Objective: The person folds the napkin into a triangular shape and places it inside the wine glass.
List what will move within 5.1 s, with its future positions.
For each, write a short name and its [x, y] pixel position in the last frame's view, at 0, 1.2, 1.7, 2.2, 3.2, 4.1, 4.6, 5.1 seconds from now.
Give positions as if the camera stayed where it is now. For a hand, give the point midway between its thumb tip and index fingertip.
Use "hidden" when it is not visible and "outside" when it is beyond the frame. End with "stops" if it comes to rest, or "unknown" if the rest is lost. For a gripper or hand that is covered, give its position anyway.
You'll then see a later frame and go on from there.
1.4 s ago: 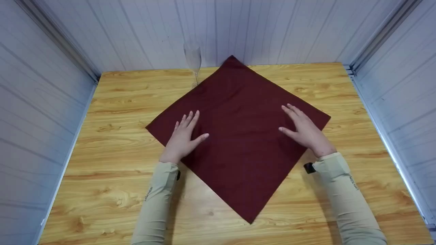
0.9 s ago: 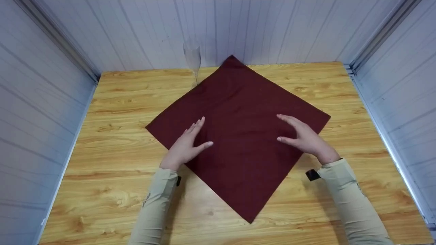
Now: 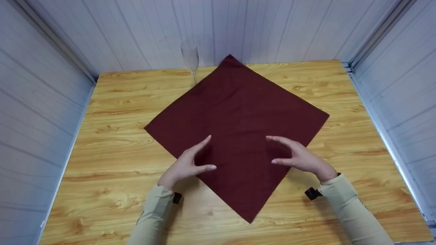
left hand: [211, 150] [228, 178] [228, 179] [228, 174] [230, 177] [224, 166] [222, 160] [221, 153]
right hand: [267, 149] [259, 180] [259, 181] [257, 175] [261, 169] [262, 166] [261, 169] [258, 160]

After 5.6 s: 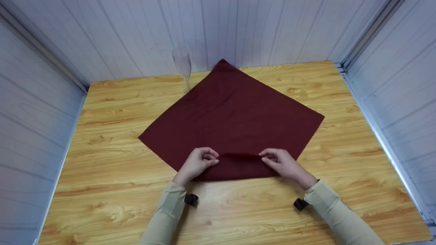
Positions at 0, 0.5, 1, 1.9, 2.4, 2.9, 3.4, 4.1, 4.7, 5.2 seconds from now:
dark red cloth napkin: [232, 129] [232, 128] [232, 123] [232, 133] [233, 142] [234, 142] [234, 140] [233, 136] [233, 145] [233, 147]
left hand: [217, 159] [213, 155] [210, 129] [206, 144] [208, 156] [213, 149] [213, 137] [210, 129] [210, 138] [203, 145]
right hand: [257, 157] [255, 150] [251, 124] [252, 137] [253, 148] [249, 146] [248, 135] [246, 123] [247, 131] [254, 135]

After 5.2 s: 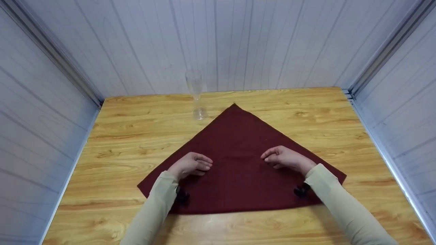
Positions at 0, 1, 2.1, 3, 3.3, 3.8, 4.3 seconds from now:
dark red cloth napkin: [240, 168] [239, 162] [239, 159] [240, 165] [240, 167] [239, 166] [239, 163]
left hand: [209, 164] [209, 146] [200, 149] [200, 156] [200, 157] [204, 152] [204, 142]
right hand: [261, 158] [258, 140] [267, 141] [268, 148] [266, 149] [259, 144] [258, 133]

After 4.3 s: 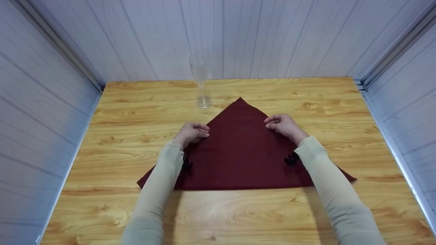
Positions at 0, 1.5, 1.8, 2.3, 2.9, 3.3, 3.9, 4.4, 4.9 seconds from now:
left hand: [207, 132] [208, 134] [209, 128] [206, 131] [203, 133] [201, 135] [189, 146] [191, 153] [204, 167]
right hand: [264, 123] [262, 124] [263, 120] [265, 120] [270, 122] [272, 123] [288, 134] [285, 154] [282, 172]

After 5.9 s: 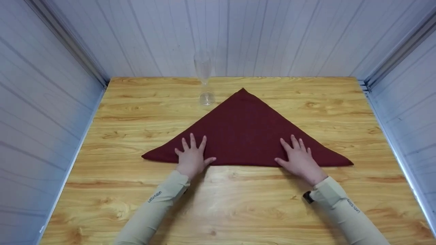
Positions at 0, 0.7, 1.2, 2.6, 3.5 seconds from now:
left hand: [210, 146] [236, 167] [220, 167] [201, 146] [224, 131]
right hand: [274, 148] [237, 171] unknown

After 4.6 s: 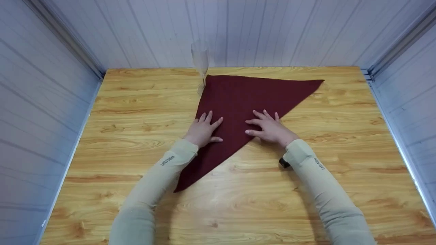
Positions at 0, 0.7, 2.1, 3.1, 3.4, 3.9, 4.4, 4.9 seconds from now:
dark red cloth napkin: [236, 111] [237, 111] [245, 116] [246, 119] stops
left hand: [220, 128] [221, 123] [236, 132] [232, 128] [234, 133] [240, 139] [233, 130] [225, 124]
right hand: [244, 126] [238, 129] [252, 129] [244, 148] [251, 144] [258, 138] [249, 142] [241, 149]

